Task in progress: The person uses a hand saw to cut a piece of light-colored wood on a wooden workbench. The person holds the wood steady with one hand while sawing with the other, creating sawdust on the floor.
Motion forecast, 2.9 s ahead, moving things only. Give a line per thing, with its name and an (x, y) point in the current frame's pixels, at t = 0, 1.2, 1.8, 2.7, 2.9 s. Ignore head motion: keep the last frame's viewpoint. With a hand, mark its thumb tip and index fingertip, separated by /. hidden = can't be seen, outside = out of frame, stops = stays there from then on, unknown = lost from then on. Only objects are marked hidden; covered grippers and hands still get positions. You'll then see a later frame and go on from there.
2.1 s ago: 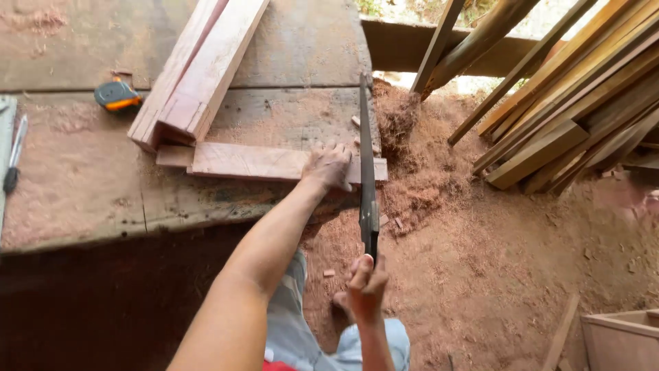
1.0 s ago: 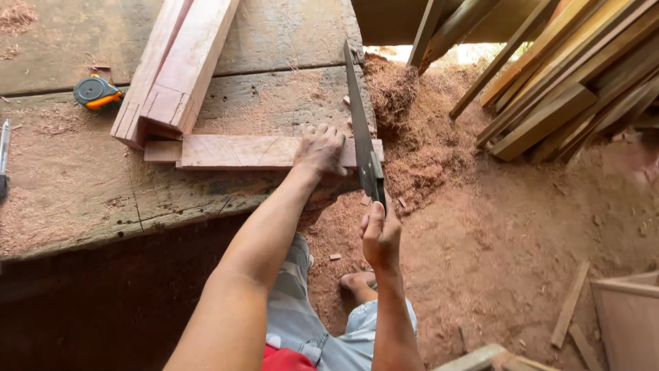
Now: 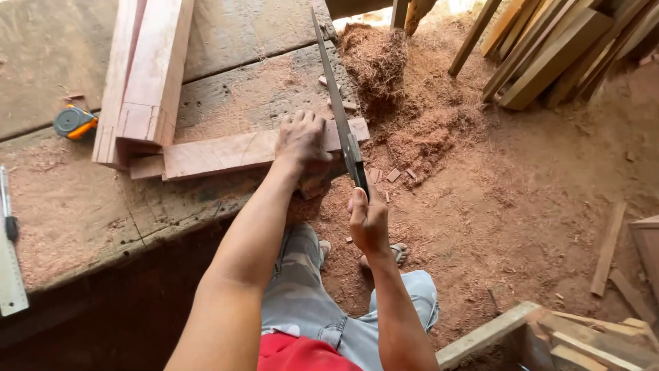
hand saw: (341, 118) (358, 190) (358, 109) (418, 208) (433, 194)
light wood board with tenon end: (250, 149) (254, 143) (261, 142) (269, 138) (264, 136)
left hand: (330, 162)/(319, 124) (330, 157)/(319, 122) (332, 153)/(320, 120) (308, 142)/(288, 110) (302, 141)/(285, 115)
right hand: (360, 191)/(357, 178) (379, 282)/(380, 252) (380, 183)/(372, 169) (408, 293)/(420, 270) (418, 299)/(433, 274)

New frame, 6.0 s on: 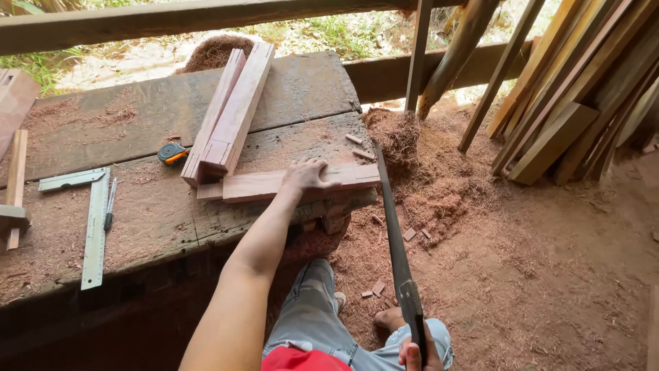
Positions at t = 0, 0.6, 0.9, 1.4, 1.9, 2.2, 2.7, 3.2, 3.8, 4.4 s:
hand saw: hidden (365, 220) (363, 216) (362, 220) (360, 220) (363, 231) (370, 254) (368, 241) (370, 251) (360, 220)
light wood board with tenon end: (288, 183) (280, 191) (280, 190) (279, 195) (278, 192) (279, 193) (278, 193) (278, 194) stops
left hand: (341, 183)/(327, 166) (340, 168)/(337, 171) (343, 169)/(336, 173) (342, 172)/(341, 171) (344, 168)/(339, 173) stops

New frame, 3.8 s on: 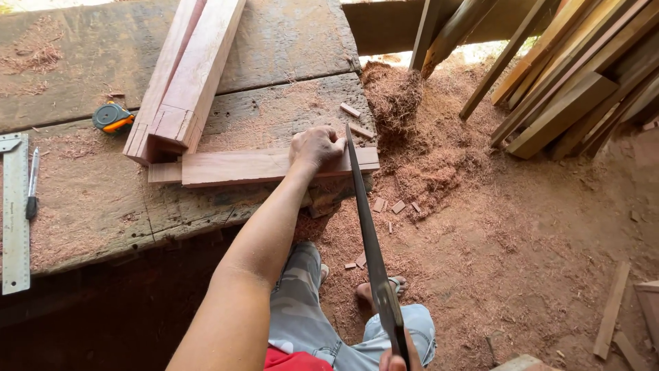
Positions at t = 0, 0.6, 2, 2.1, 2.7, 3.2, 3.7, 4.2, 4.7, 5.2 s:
hand saw: (370, 237) (366, 208) (393, 223) (388, 217) (369, 205) (369, 208) (368, 211) (368, 203) (374, 229) (370, 198)
left hand: (346, 140)/(337, 142) (345, 141)/(337, 144) (345, 177)/(323, 149) (348, 161)/(328, 148) (348, 141)/(334, 147) (350, 140)/(335, 146) (351, 140)/(336, 147) (349, 139)/(336, 147) (351, 140)/(337, 147) (353, 143)/(337, 148)
right hand: (394, 339)/(398, 306) (384, 299)/(376, 279) (426, 328)/(438, 296) (420, 324)/(433, 292) (393, 308)/(405, 279) (395, 311)/(406, 280) (397, 317)/(407, 285) (397, 311)/(408, 280) (403, 337)/(414, 306) (395, 299)/(408, 266)

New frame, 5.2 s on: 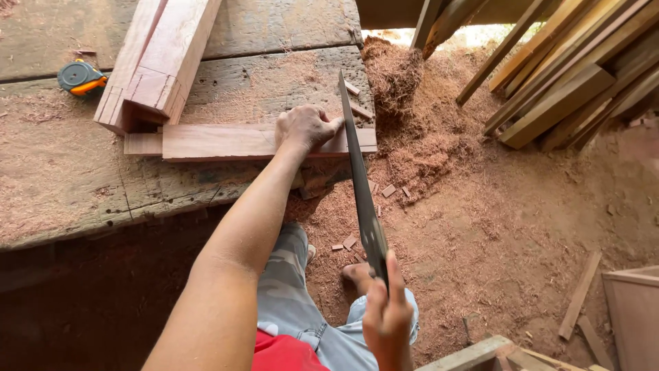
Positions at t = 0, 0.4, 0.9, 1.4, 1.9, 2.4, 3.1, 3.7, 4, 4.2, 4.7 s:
hand saw: (361, 185) (357, 174) (370, 224) (372, 229) (371, 227) (365, 196) (371, 229) (372, 234) (357, 121) (360, 155) (357, 123)
left hand: (346, 125)/(329, 130) (334, 170)/(330, 123) (338, 164)/(329, 124) (337, 165)/(329, 124) (338, 164)/(330, 124) (339, 167)/(330, 124) (339, 167)/(332, 126) (338, 171)/(332, 128) stops
right hand: (379, 289)/(395, 257) (374, 267)/(391, 234) (397, 342)/(412, 313) (396, 347)/(411, 318) (395, 348)/(413, 317) (384, 310)/(399, 279) (391, 328)/(406, 298) (377, 291)/(393, 262) (370, 205)/(386, 175) (375, 247)/(389, 215) (368, 212)/(383, 185)

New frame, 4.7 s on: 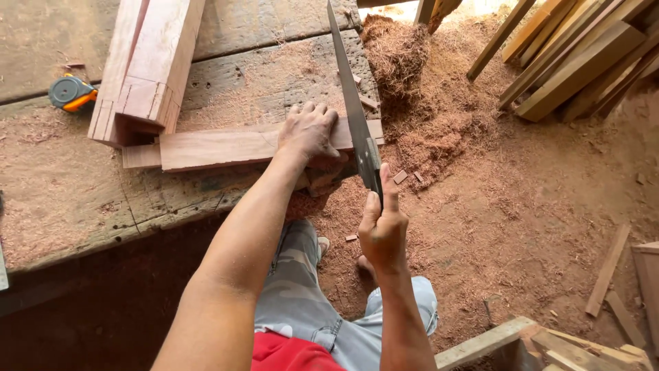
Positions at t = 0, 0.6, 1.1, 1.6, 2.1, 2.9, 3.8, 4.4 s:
hand saw: (354, 111) (354, 113) (365, 173) (367, 186) (370, 200) (377, 233) (367, 206) (357, 100)
right hand: (374, 204)/(388, 174) (371, 206)/(386, 176) (386, 273)/(399, 244) unknown

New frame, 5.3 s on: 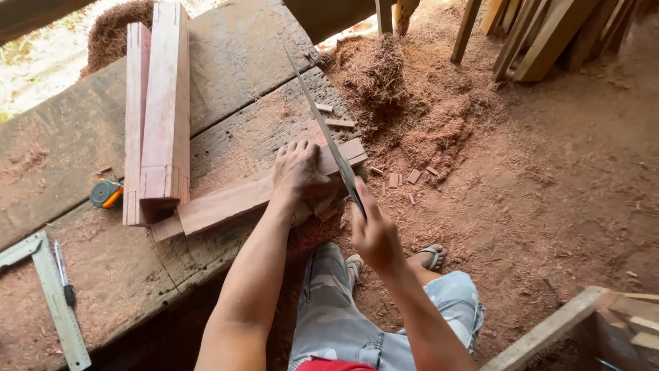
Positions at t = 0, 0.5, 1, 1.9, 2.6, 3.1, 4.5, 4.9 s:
hand saw: (328, 139) (314, 107) (334, 111) (381, 242) (358, 196) (316, 123) (376, 234) (325, 133)
right hand: (358, 212)/(365, 184) (345, 182)/(349, 157) (371, 194)/(377, 165) (427, 355)/(434, 333) (400, 294)/(408, 265) (354, 204)/(359, 178) (397, 291)/(405, 268) (353, 199)/(359, 170)

